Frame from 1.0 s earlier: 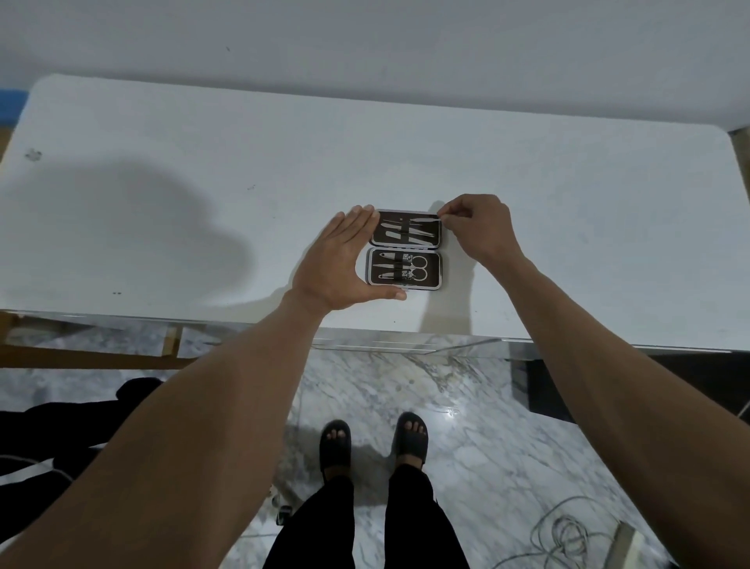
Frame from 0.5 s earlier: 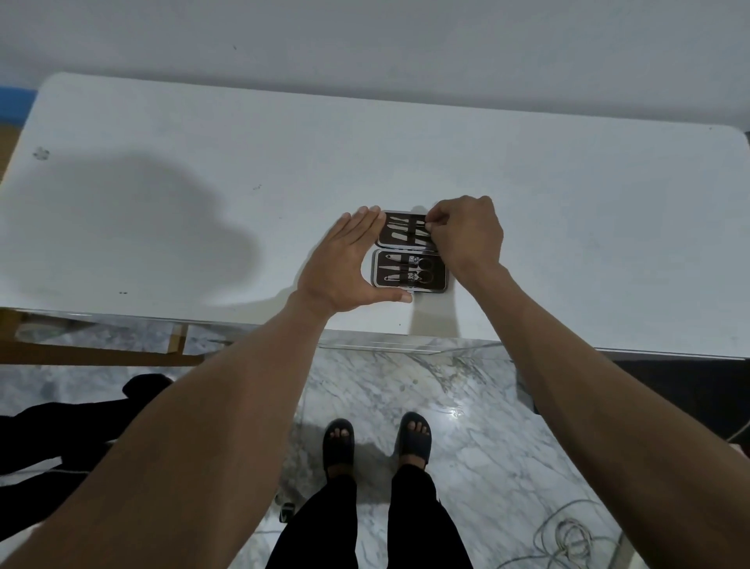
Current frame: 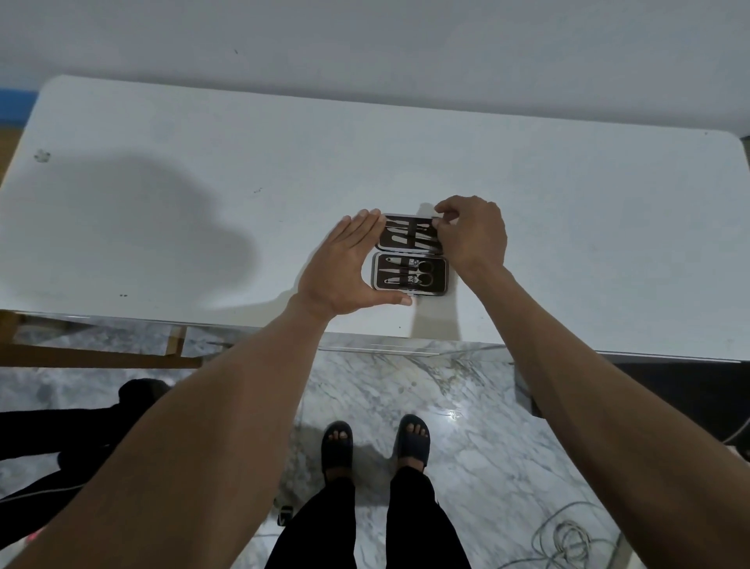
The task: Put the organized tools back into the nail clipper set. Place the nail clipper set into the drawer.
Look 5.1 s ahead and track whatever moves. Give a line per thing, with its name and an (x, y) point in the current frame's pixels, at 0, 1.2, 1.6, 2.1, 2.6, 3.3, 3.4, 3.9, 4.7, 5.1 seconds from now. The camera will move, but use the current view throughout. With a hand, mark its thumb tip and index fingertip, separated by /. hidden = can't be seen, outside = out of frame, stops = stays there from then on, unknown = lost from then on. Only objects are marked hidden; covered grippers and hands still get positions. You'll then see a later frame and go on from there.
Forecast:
brown checkered nail clipper case: (411, 256) (412, 271) (410, 273) (405, 271) (410, 274) (410, 274) (410, 274) (410, 274) (410, 274) (403, 270)
white cabinet drawer: hidden (390, 342) (390, 342) (390, 342) (390, 342) (385, 340) (384, 349) (382, 387) stops
left hand: (410, 298)/(376, 214) (407, 294)/(369, 216) (396, 279)/(367, 228) (392, 283)/(375, 242) (352, 386)/(357, 351) (338, 375)/(321, 333) (342, 380)/(323, 337) (331, 458)/(314, 410) (336, 320)/(310, 277) (341, 297)/(311, 248)
right hand: (443, 216)/(437, 206) (451, 269)/(449, 263) (433, 287)/(441, 264) (420, 287)/(432, 263) (431, 369)/(438, 337) (429, 393)/(456, 344) (428, 398)/(456, 348) (432, 472)/(458, 421) (428, 326)/(441, 295) (386, 292)/(401, 247)

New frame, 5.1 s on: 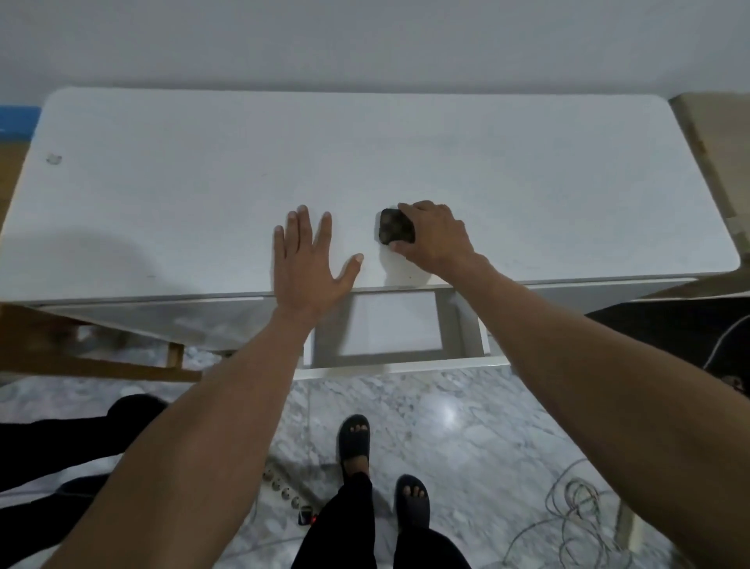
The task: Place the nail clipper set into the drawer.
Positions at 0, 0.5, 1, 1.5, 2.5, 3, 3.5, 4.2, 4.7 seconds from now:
brown checkered nail clipper case: (405, 228) (407, 242) (406, 316) (390, 314) (397, 322) (397, 322) (397, 322) hidden hidden
white cabinet drawer: (396, 348) (396, 348) (396, 348) (396, 348) (396, 348) (396, 348) (398, 347) (392, 310) (392, 304)
left hand: (354, 255)/(321, 217) (354, 255)/(321, 217) (354, 256)/(318, 216) (353, 253)/(317, 215) (355, 261)/(318, 222) (372, 381)/(331, 333) (369, 409)/(326, 356) (358, 340)/(324, 296) (363, 339)/(326, 295)
right hand: (394, 247)/(401, 208) (401, 263)/(407, 222) (399, 340)/(402, 293) (386, 334)/(386, 300) (412, 324)/(427, 287) (452, 382)/(467, 342) (446, 402)/(466, 354) (427, 330)/(457, 289) (420, 325)/(453, 289)

